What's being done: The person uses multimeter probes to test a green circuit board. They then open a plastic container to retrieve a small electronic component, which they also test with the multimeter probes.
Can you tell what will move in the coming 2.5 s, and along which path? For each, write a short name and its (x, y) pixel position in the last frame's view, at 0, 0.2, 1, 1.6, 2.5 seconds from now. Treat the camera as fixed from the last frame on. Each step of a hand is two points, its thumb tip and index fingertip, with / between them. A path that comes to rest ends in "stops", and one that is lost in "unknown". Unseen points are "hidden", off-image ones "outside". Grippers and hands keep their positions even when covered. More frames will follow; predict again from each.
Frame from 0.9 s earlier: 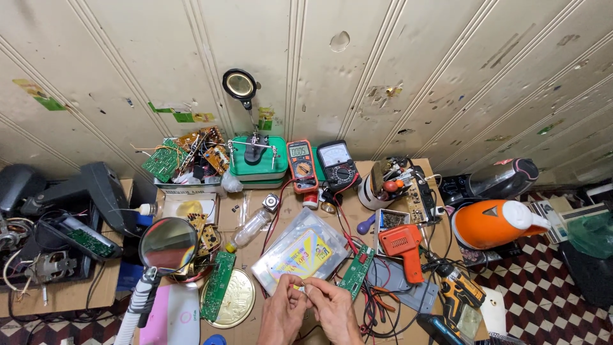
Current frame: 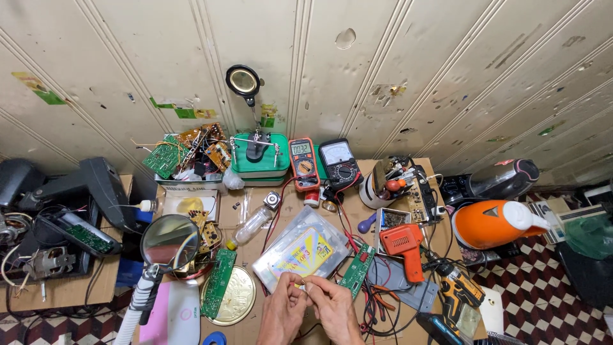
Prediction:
red multimeter probe: (290, 289) (290, 290) (291, 289) (297, 299) (307, 316)
left hand: (304, 293)/(299, 282) (304, 293)/(299, 282) (305, 293)/(300, 281) (307, 286)/(303, 274) (304, 281)/(312, 281)
right hand: (309, 287)/(302, 281) (309, 286)/(303, 281) (311, 286)/(305, 280) (330, 271)/(325, 264) (341, 269)/(336, 259)

